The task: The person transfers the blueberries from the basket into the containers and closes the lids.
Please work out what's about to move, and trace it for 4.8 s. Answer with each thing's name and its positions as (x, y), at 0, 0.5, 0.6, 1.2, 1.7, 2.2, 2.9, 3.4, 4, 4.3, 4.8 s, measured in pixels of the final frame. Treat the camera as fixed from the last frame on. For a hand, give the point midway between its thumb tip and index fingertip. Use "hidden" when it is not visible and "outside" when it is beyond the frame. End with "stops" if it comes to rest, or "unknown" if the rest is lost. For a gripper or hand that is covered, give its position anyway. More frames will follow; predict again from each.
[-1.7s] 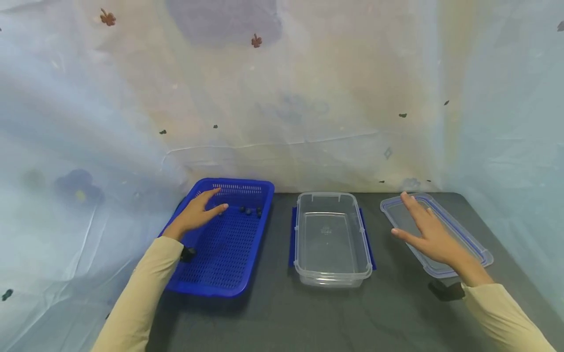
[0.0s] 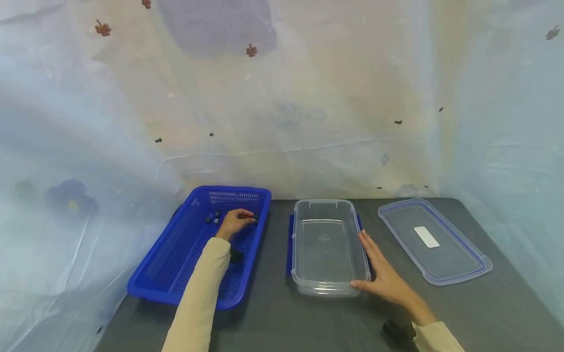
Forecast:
dark blueberry: (256, 221) (257, 220) (257, 221) (256, 222) (252, 214) (247, 203) (253, 193) (273, 190) (296, 187) (311, 188) (324, 192)
left hand: (248, 219) (252, 222) (253, 222) (253, 225) (247, 215) (242, 203) (248, 192) (267, 189) (292, 188) (306, 190) (320, 192)
right hand: (353, 261) (349, 257) (349, 256) (349, 250) (350, 250) (349, 245) stops

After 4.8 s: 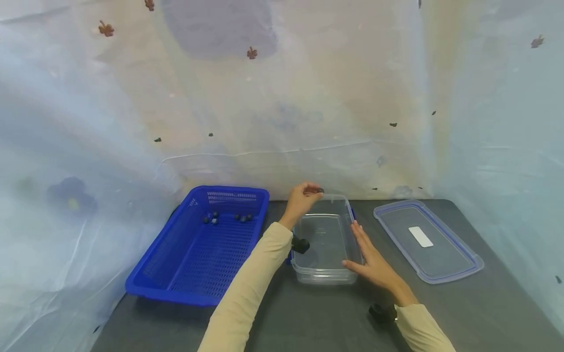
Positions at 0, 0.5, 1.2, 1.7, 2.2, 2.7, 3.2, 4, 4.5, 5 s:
dark blueberry: (322, 192) (326, 198) (331, 211) (336, 223) (336, 228) stops
left hand: (318, 192) (322, 199) (327, 213) (332, 226) (331, 230) (333, 214) (329, 199) (284, 183) (254, 190) (237, 197)

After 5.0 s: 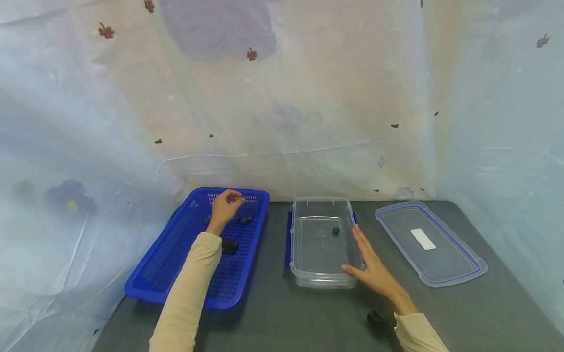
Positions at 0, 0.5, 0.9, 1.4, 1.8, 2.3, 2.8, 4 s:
dark blueberry: (243, 220) (243, 220) (243, 220) (244, 220) (244, 221) (244, 217) (243, 208) (253, 187)
left hand: (238, 198) (233, 211) (237, 219) (239, 221) (238, 223) (237, 219) (237, 208) (249, 187)

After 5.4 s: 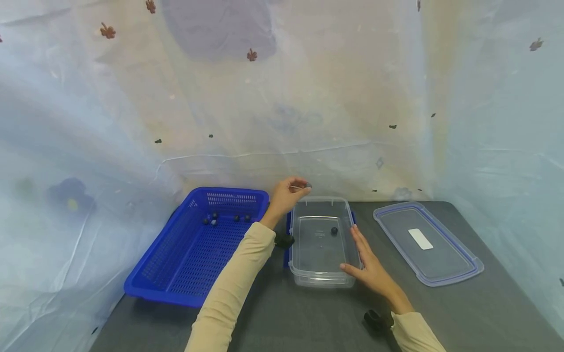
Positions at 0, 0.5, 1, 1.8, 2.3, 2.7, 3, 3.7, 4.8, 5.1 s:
dark blueberry: (309, 186) (322, 193) (327, 203) (325, 215) (327, 226) stops
left hand: (306, 187) (319, 194) (323, 204) (322, 218) (323, 225) (323, 229) (323, 230) (328, 213) (311, 189) (299, 189)

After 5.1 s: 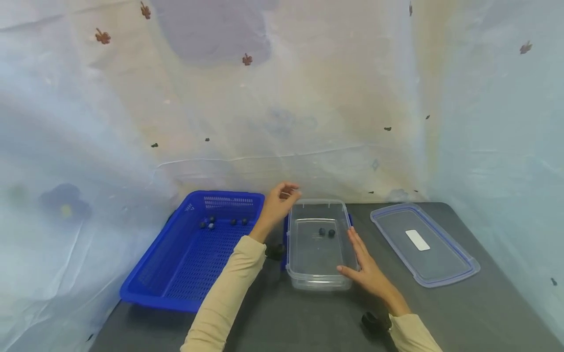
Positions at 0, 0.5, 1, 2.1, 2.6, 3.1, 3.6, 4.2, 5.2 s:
left hand: (295, 191) (262, 190) (235, 189) (226, 208) (228, 218) (229, 221) (229, 224) (228, 224) (233, 223)

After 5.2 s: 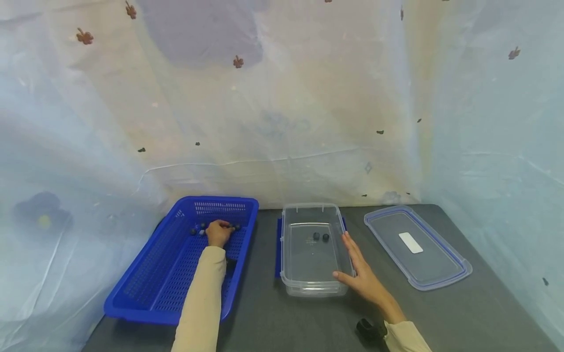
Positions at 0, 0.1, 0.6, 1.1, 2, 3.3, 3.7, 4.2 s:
dark blueberry: (233, 228) (232, 228) (228, 217) (230, 207) (256, 193) (311, 203) (316, 210) (315, 217)
left hand: (225, 228) (225, 228) (222, 218) (223, 207) (251, 194) (308, 205) (312, 212) (311, 217)

